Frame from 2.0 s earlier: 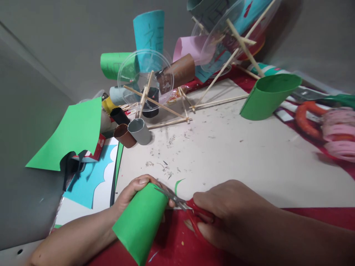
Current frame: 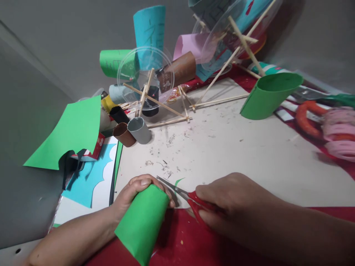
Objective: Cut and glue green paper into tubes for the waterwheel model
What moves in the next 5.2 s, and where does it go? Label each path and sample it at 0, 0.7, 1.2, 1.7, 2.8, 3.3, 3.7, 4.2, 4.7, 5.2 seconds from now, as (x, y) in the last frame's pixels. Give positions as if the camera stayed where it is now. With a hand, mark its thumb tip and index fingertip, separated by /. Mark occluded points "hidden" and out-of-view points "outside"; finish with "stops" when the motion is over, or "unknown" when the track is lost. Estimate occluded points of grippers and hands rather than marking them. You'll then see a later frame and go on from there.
green paper tube with closed base: (142, 222) (145, 225) (145, 224) (145, 224) (145, 194) (138, 214) (137, 218) (135, 218) (136, 215) (137, 222)
small red-handled scissors: (190, 198) (188, 205) (188, 204) (188, 203) (194, 186) (188, 195) (186, 199) stops
left hand: (149, 181)/(162, 193) (152, 182)/(165, 197) (151, 182)/(165, 196) (151, 181)/(166, 194) (141, 163)/(158, 166) (138, 173)/(155, 179) (140, 175)/(155, 181) (140, 176)/(154, 182) (140, 175)/(155, 183) (141, 173)/(158, 182)
right hand: (203, 204)/(213, 217) (204, 216)/(212, 225) (202, 212)/(213, 224) (200, 206)/(209, 219) (197, 199)/(218, 210) (198, 211)/(211, 215) (196, 216)/(211, 220) (195, 214)/(207, 219) (193, 212)/(207, 218) (193, 208)/(208, 214)

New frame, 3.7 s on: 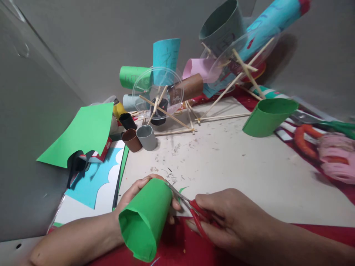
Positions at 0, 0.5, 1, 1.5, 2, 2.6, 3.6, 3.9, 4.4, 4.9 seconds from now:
green paper tube with closed base: (145, 219) (144, 218) (145, 215) (146, 222) (150, 196) (168, 180) (181, 185) (179, 197) (179, 199) (168, 213)
small red-handled scissors: (191, 206) (190, 206) (190, 206) (191, 205) (202, 222) (203, 198) (217, 189) (209, 191) (203, 196) (201, 198)
left hand: (149, 178)/(162, 186) (149, 179)/(163, 185) (149, 178)/(164, 187) (150, 176)/(167, 186) (148, 168)/(162, 170) (152, 173)/(170, 177) (158, 187)/(168, 174) (159, 178)/(171, 179) (167, 189)/(176, 183) (161, 179)/(182, 190)
right hand: (201, 224)/(215, 228) (200, 223)/(211, 228) (197, 220)/(211, 227) (198, 217)/(213, 223) (208, 226)/(223, 244) (197, 210)/(227, 225) (199, 200)/(232, 218) (192, 208)/(230, 218) (190, 216)/(206, 223) (189, 216)/(201, 222)

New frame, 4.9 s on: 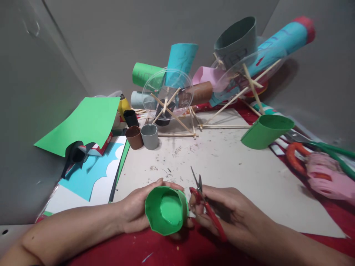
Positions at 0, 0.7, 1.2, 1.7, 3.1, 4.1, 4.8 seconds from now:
green paper tube with closed base: (166, 210) (158, 221) (156, 221) (157, 222) (155, 222) stops
small red-handled scissors: (201, 198) (196, 204) (193, 208) (193, 210) (193, 211) stops
left hand: (163, 177)/(182, 189) (161, 187)/(172, 188) (159, 189)/(171, 190) (160, 191)/(173, 191) (159, 191)/(172, 195) (161, 191)/(174, 194) (161, 190)/(174, 194)
right hand: (189, 214)/(199, 220) (191, 216)/(214, 225) (195, 222)/(212, 229) (199, 224)/(216, 229) (195, 223)/(215, 233) (205, 220)/(216, 229) (204, 227)/(218, 232)

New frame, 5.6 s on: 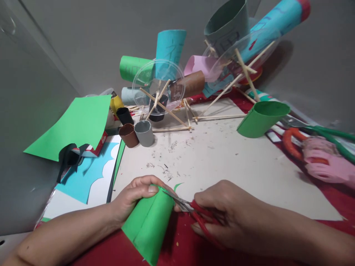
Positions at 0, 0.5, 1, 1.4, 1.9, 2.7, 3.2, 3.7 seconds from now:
left hand: (158, 191)/(169, 192) (159, 193)/(172, 196) (158, 192)/(171, 195) (159, 195)/(172, 196) (159, 195)/(171, 196) (161, 195)/(173, 197) (164, 198)/(174, 199) (165, 197)/(173, 199)
right hand: (203, 225)/(216, 227) (205, 223)/(215, 224) (207, 221)/(216, 225) (204, 221)/(215, 227) (202, 219)/(217, 228) (205, 221)/(218, 226) (208, 220)/(218, 226) (209, 218)/(222, 228)

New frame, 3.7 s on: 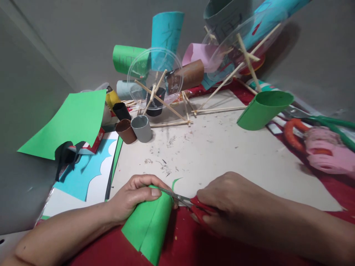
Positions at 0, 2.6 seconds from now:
green paper tube with closed base: (148, 224) (160, 194)
left hand: (161, 193)/(170, 195) (152, 172)/(162, 174)

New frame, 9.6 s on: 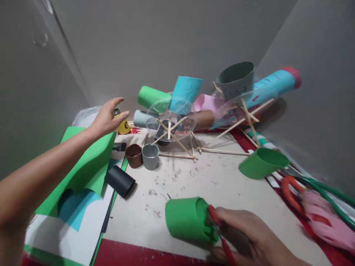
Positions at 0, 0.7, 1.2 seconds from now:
green paper tube with closed base: (190, 219) (198, 218) (199, 224)
small red-handled scissors: (218, 231) (242, 228) (256, 233)
left hand: (129, 113)/(126, 100) (180, 246)/(164, 220) (190, 265)/(171, 198)
right hand: (209, 245)/(211, 243) (221, 245)/(222, 237) (232, 250)/(224, 240)

